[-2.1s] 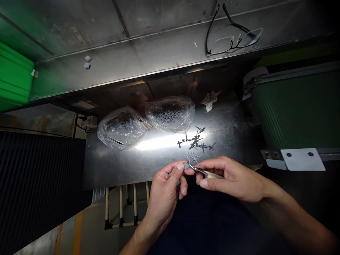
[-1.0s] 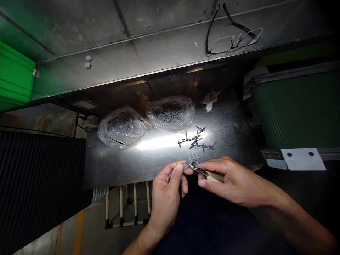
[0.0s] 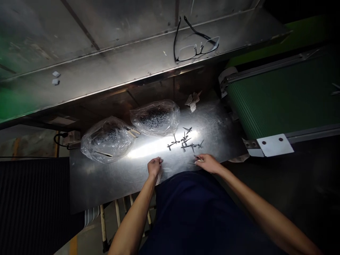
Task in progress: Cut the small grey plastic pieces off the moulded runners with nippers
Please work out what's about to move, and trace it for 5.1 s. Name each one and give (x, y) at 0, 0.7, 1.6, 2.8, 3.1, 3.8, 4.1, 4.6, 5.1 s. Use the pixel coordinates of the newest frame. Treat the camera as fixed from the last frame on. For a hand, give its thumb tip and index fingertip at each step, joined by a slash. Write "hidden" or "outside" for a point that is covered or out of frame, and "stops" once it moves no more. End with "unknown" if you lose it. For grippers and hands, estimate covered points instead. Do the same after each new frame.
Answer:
cream-handled nippers: (199, 159) (203, 156) (192, 160) (187, 177) (188, 178) (188, 178) (188, 178) (189, 173) (200, 161)
grey plastic runner: hidden (184, 144) (157, 152) (172, 164) (173, 165) (174, 165) (174, 166) (167, 158) hidden
left hand: (160, 155)/(160, 156) (188, 147)/(187, 148) (160, 152)/(158, 150) (163, 173)/(170, 170) (164, 172)/(172, 170) (166, 175)/(174, 171) (166, 175)/(173, 172) (160, 169)/(166, 163) (165, 154)/(168, 156)
right hand: (194, 161)/(194, 159) (197, 158)/(197, 156) (185, 163)/(185, 160) (187, 189)/(176, 189) (188, 188)/(177, 190) (191, 187)/(180, 190) (189, 188)/(179, 191) (187, 182)/(181, 184) (196, 169)/(195, 171)

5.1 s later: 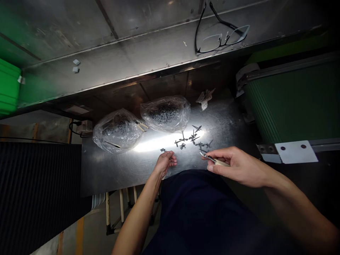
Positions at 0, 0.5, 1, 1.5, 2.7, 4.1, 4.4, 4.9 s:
cream-handled nippers: (213, 160) (221, 163) (211, 166) (214, 175) (217, 176) (224, 169) (220, 171) (215, 172)
grey plastic runner: (182, 140) (184, 141) (203, 151) (195, 156) (216, 159) hidden hidden hidden
left hand: (173, 150)/(175, 152) (188, 145)/(186, 143) (192, 161)/(193, 156) (194, 168)/(192, 160) (198, 173)/(194, 164) (178, 148)/(175, 143) (184, 146)/(182, 144) (185, 146)/(183, 143)
right hand: (208, 168)/(206, 169) (218, 169)/(211, 165) (208, 174)/(202, 173) (211, 185)/(206, 184) (213, 183)/(212, 185) (221, 176)/(220, 179) (219, 179)/(219, 184) (214, 179)/(217, 184)

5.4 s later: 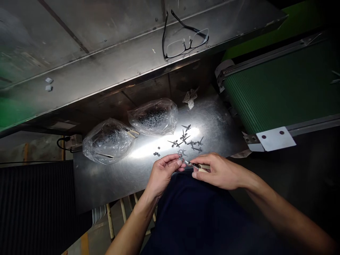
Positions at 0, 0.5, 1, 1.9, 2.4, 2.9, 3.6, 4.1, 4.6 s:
cream-handled nippers: (197, 166) (202, 171) (205, 176) (207, 173) (217, 162) (211, 165) (200, 168) stops
grey plastic runner: (182, 154) (188, 163) (191, 166) (192, 162) (186, 153) stops
grey plastic runner: (174, 143) (174, 143) (174, 143) (174, 143) (174, 143) (175, 142) (185, 159) (195, 157) (194, 156)
small grey plastic piece: (180, 161) (185, 169) (187, 174) (187, 173) hidden hidden hidden hidden hidden
left hand: (183, 161)/(180, 157) (188, 172)/(187, 164) (191, 177)/(191, 169) (191, 176)/(192, 167) (169, 152)/(166, 150) (175, 145)/(174, 145) (185, 166)/(185, 159) (187, 166)/(187, 159) (187, 166)/(189, 159)
right hand: (195, 174)/(192, 174) (200, 182)/(198, 184) (205, 190)/(200, 189) (205, 186)/(195, 183) (215, 171)/(208, 169) (209, 174)/(206, 174) (199, 179)/(199, 181) stops

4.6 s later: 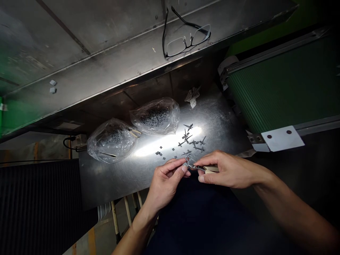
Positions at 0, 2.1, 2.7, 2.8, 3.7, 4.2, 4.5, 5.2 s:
cream-handled nippers: (203, 169) (209, 158) (210, 163) (209, 165) (209, 169) (210, 170) (211, 170) (213, 160)
grey plastic runner: hidden (187, 147) (186, 149) (188, 152) (194, 159) (196, 161) (196, 161) hidden
left hand: (188, 167)/(190, 160) (190, 141)/(187, 143) (187, 151)/(183, 151) (187, 154)/(185, 154) (190, 164)/(187, 157) (190, 166)/(187, 159) (192, 166)/(189, 160) (172, 149)/(171, 149)
right hand: (201, 179)/(202, 182) (208, 170)/(209, 163) (206, 172)/(206, 174) (205, 175)/(209, 178) (205, 179)/(207, 182) (205, 180)/(201, 181) (206, 179)/(202, 181) (209, 165)/(208, 168)

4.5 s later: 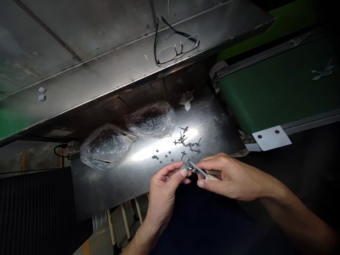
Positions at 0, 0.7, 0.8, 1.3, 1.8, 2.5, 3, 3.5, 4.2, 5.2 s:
cream-handled nippers: (205, 174) (208, 162) (210, 162) (214, 164) (213, 164) (240, 167) (247, 167) (233, 162) (238, 147) (249, 149)
grey plastic runner: hidden hidden hidden hidden hidden hidden (204, 137) (204, 138) (230, 129) (240, 131)
left hand: (187, 170)/(184, 164) (168, 153)/(168, 153) (167, 150)/(167, 151) (177, 142)/(175, 140) (178, 147)/(177, 146) (205, 147)/(202, 145) (200, 140)/(196, 140) (199, 139)/(199, 141) (217, 139)/(213, 138) (221, 145)/(211, 139)
right hand: (201, 183)/(197, 185) (204, 168)/(203, 171) (207, 168)/(207, 172) (211, 171)/(210, 174) (211, 171)/(209, 172) (238, 172)/(233, 173) (247, 173)/(242, 174) (232, 167)/(230, 169) (233, 151)/(226, 153) (244, 156)/(246, 160)

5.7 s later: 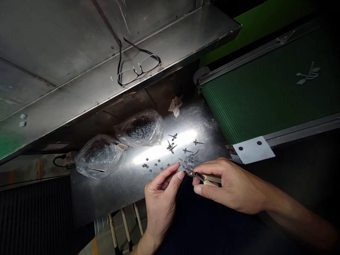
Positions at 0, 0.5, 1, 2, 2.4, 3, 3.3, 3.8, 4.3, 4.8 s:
cream-handled nippers: (203, 178) (204, 179) (205, 180) (210, 163) (214, 169) (206, 167) (203, 169) (203, 175) (205, 177) (207, 182)
grey plastic runner: hidden hidden hidden (183, 145) (187, 142) (178, 146) (177, 149) (183, 156) (192, 168) (194, 171)
left hand: (183, 173)/(177, 164) (184, 175)/(178, 166) (184, 177)/(180, 169) (177, 154)/(174, 150) (190, 140)/(188, 137) (180, 142)/(179, 142) (177, 150)/(175, 149) (179, 163)/(178, 162) (186, 171)/(182, 165) (187, 174)/(184, 168)
right hand: (196, 188)/(201, 192) (197, 187)/(205, 194) (198, 189)/(207, 193) (204, 168)/(204, 170) (210, 175)/(207, 174) (204, 175)/(200, 173) (199, 176)/(195, 173) (198, 184)/(195, 184) (199, 186)/(202, 189) (200, 189)/(200, 189)

